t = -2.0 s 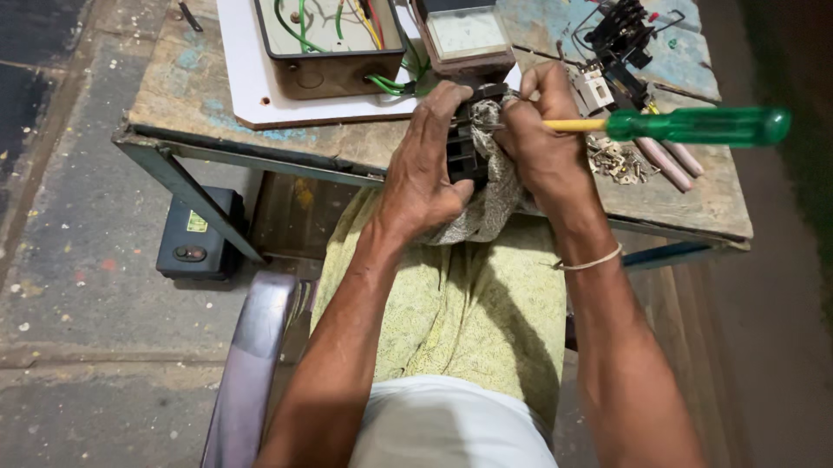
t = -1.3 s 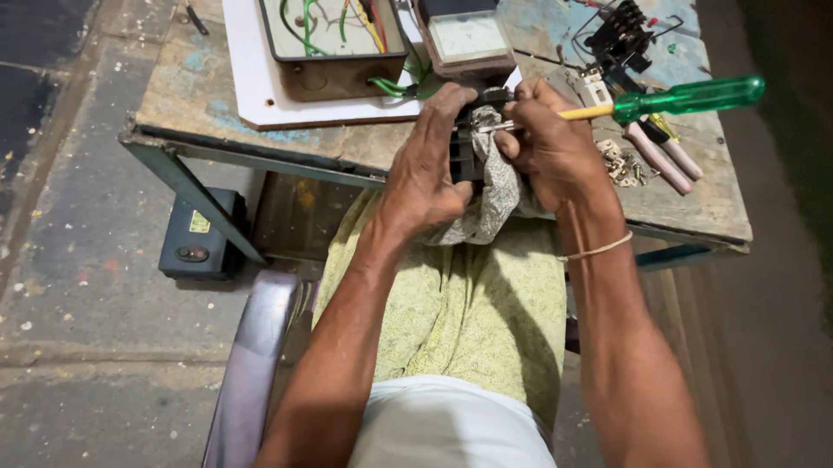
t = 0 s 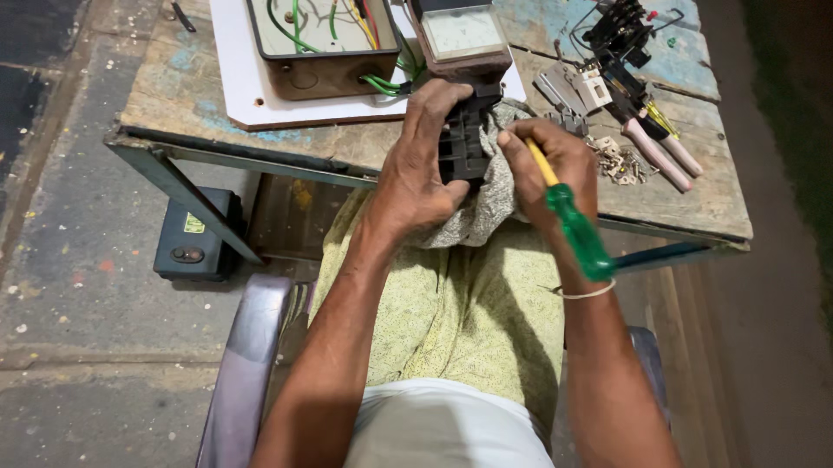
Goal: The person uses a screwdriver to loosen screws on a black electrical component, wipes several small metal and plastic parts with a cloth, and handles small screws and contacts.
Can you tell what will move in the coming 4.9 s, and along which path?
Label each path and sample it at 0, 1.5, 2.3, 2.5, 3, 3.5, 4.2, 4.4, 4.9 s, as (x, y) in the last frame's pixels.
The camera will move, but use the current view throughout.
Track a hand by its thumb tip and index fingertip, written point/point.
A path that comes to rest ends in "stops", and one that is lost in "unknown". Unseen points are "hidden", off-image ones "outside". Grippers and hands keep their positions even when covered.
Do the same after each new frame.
green-handled screwdriver: (560, 202) (626, 134) (596, 208) (632, 172) (618, 115) (656, 151) (619, 170) (586, 218) (626, 113)
left hand: (457, 179)/(471, 89) (456, 176)/(468, 124) (467, 174)/(482, 120) (469, 174)/(483, 122) (455, 175)/(474, 109) (465, 176)/(480, 118) (462, 174)/(478, 119) (459, 168)/(482, 117) (474, 178)/(485, 120)
right hand: (505, 132)/(505, 135) (545, 91)/(517, 132) (516, 129)/(509, 159) (553, 112)/(530, 146) (524, 94)/(513, 123) (582, 101)/(555, 134) (519, 108)/(508, 148) (517, 133)/(511, 168) (532, 87)/(517, 110)

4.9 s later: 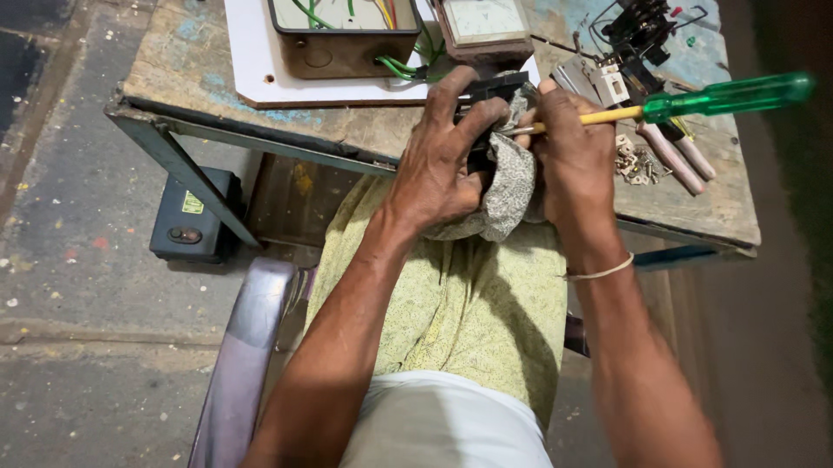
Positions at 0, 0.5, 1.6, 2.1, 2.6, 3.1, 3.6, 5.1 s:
green-handled screwdriver: (648, 110) (576, 228) (579, 184) (563, 164) (671, 106) (642, 114) (626, 167) (520, 222)
grey patterned cloth: (505, 182) (502, 177) (497, 203) (498, 200) (512, 187) (501, 186) (498, 187) (491, 198)
black ribbed contactor housing: (479, 122) (475, 116) (478, 117) (475, 108) (473, 103) (478, 122) (477, 107) (472, 109)
left hand: (484, 172)/(501, 112) (482, 170)/(494, 113) (483, 164)/(491, 98) (469, 158)/(496, 116) (464, 163)/(492, 128) (458, 162)/(491, 96) (471, 163)/(505, 122) (488, 163)/(498, 124)
right hand: (552, 80)/(534, 103) (533, 119)/(537, 136) (521, 117)/(523, 116) (510, 117)/(512, 99) (574, 76)/(549, 123) (565, 80)/(541, 124) (543, 105)/(534, 136) (496, 159)/(513, 133)

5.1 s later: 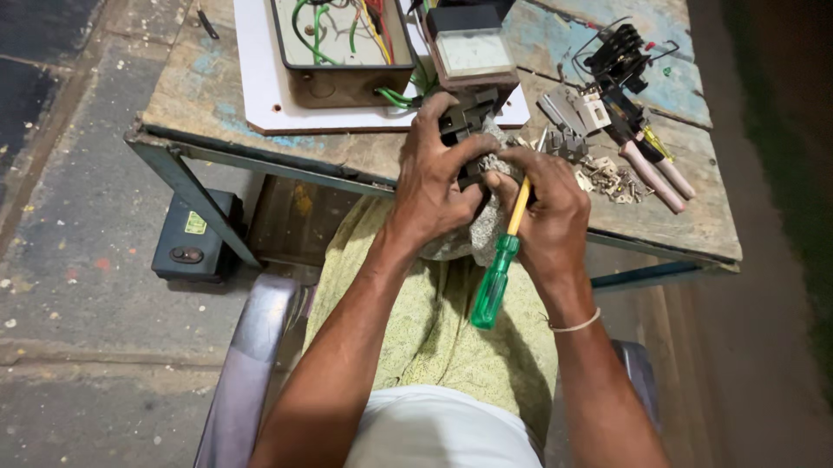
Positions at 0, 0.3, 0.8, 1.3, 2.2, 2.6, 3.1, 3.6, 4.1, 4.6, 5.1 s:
green-handled screwdriver: (512, 237) (581, 231) (815, 199) (610, 215) (692, 170) (624, 125) (613, 125) (615, 154) (603, 225) (621, 157) (574, 209)
grey patterned cloth: (484, 214) (514, 207) (630, 170) (528, 203) (521, 207) (511, 216) (505, 219) (488, 218) stops
black ribbed contactor housing: (466, 133) (474, 138) (471, 143) (472, 149) (471, 137) (473, 143) (474, 145) stops
left hand: (481, 182)/(489, 146) (467, 186)/(463, 110) (465, 183)/(461, 110) (474, 190)/(469, 113) (469, 187)/(492, 156) (463, 197)/(481, 137) (460, 192)/(486, 127) (457, 192)/(484, 125) (465, 187)/(485, 121) (460, 201)/(487, 129) (462, 196)/(489, 129)
right hand: (488, 178)/(504, 155) (567, 159)/(565, 162) (806, 97)/(757, 122) (563, 127)/(571, 126) (627, 109)/(553, 158) (538, 106)/(525, 149) (515, 124)/(514, 151) (526, 132)/(516, 149) (531, 144)/(530, 180) (544, 118)/(527, 141) (521, 133)/(532, 169)

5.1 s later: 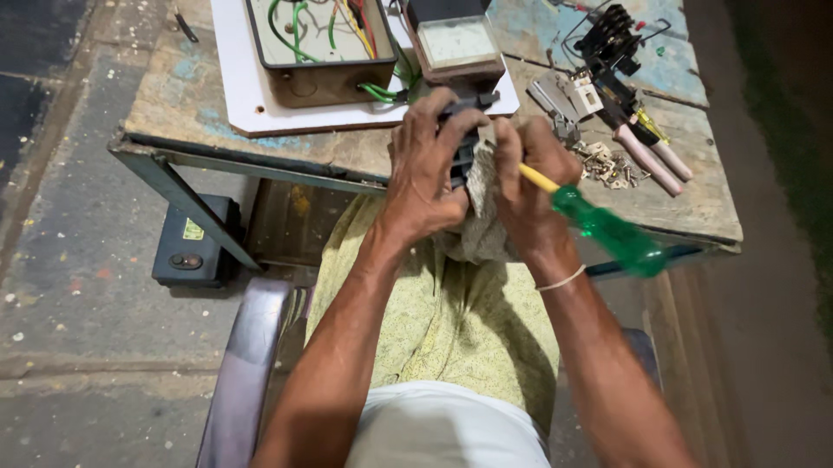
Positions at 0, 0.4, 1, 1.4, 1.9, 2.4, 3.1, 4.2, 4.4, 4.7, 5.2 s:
green-handled screwdriver: (568, 199) (535, 250) (650, 264) (671, 258) (615, 185) (525, 248) (472, 175) (520, 201) (479, 218) (474, 223) (499, 208)
grey patterned cloth: (482, 208) (481, 223) (548, 228) (547, 223) (522, 181) (487, 209) (498, 203) (493, 185) (507, 214) (500, 225) (508, 221)
black ribbed contactor housing: (463, 143) (464, 137) (479, 140) (483, 147) (476, 142) (471, 140) (455, 145) (462, 136) (459, 137) (464, 139) (477, 134)
left hand: (455, 191)/(478, 121) (483, 179)/(460, 94) (473, 186)/(461, 86) (470, 194)/(486, 91) (473, 194)/(454, 90) (475, 191)/(459, 81) (462, 180)/(456, 66) (466, 174)/(445, 67) (462, 175)/(443, 73) (462, 169)/(453, 84) (473, 179)/(453, 87)
right hand: (510, 124)/(523, 161) (481, 168)/(493, 149) (620, 145)/(615, 155) (644, 126)/(636, 141) (599, 62)/(596, 66) (499, 149)/(505, 142) (473, 105)/(481, 99) (515, 118)/(527, 116) (499, 145)/(500, 141) (497, 150)/(502, 159) (537, 150)/(536, 148)

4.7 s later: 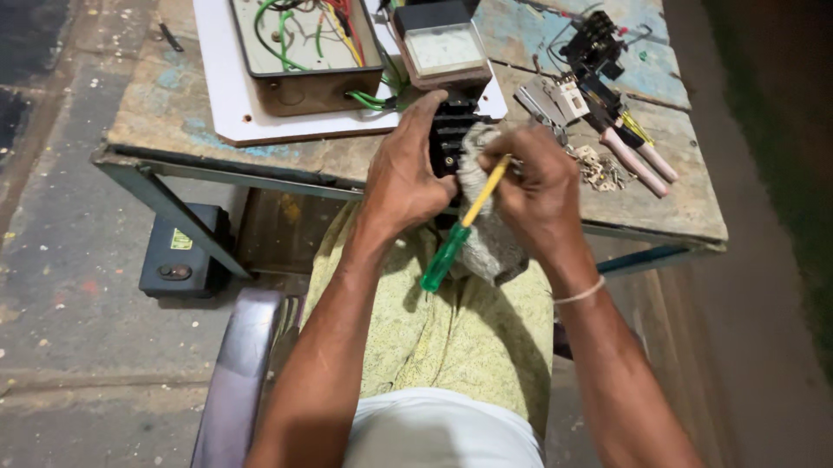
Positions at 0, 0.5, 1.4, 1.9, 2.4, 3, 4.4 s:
green-handled screwdriver: (463, 226) (489, 211) (688, 144) (682, 132) (696, 51) (628, 124) (608, 113)
grey patterned cloth: (489, 227) (505, 224) (627, 121) (632, 120) (558, 40) outside (542, 86)
black ribbed contactor housing: (450, 143) (463, 139) outside outside stops
left hand: (450, 173)/(438, 89) (462, 183)/(439, 92) outside (597, 13)/outside outside outside (550, 115)/(551, 97)
right hand: (484, 154)/(490, 163) (523, 153)/(522, 151) (676, 76)/(685, 83) (673, 70)/(682, 76) (687, 29)/(673, 51) (637, 162)/(664, 178) (621, 109)/(627, 92)

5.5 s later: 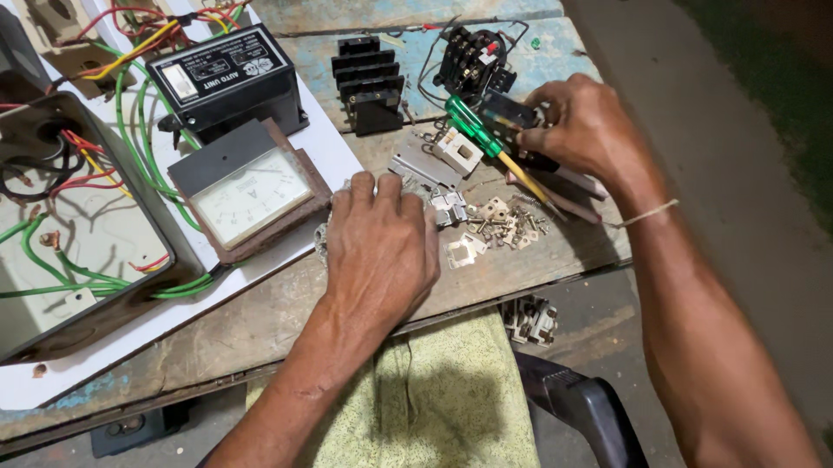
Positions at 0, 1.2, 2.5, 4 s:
grey patterned cloth: (328, 237) (399, 262) stops
flat black plastic block: (513, 113) (440, 200) (401, 199) (400, 219)
left hand: (428, 218)/(405, 212) (455, 209)/(443, 176) (418, 205)/(394, 171) (417, 225)/(400, 187)
right hand: (524, 143)/(533, 111) (476, 234)/(470, 198) (482, 216)/(483, 183) (487, 273)/(481, 239)

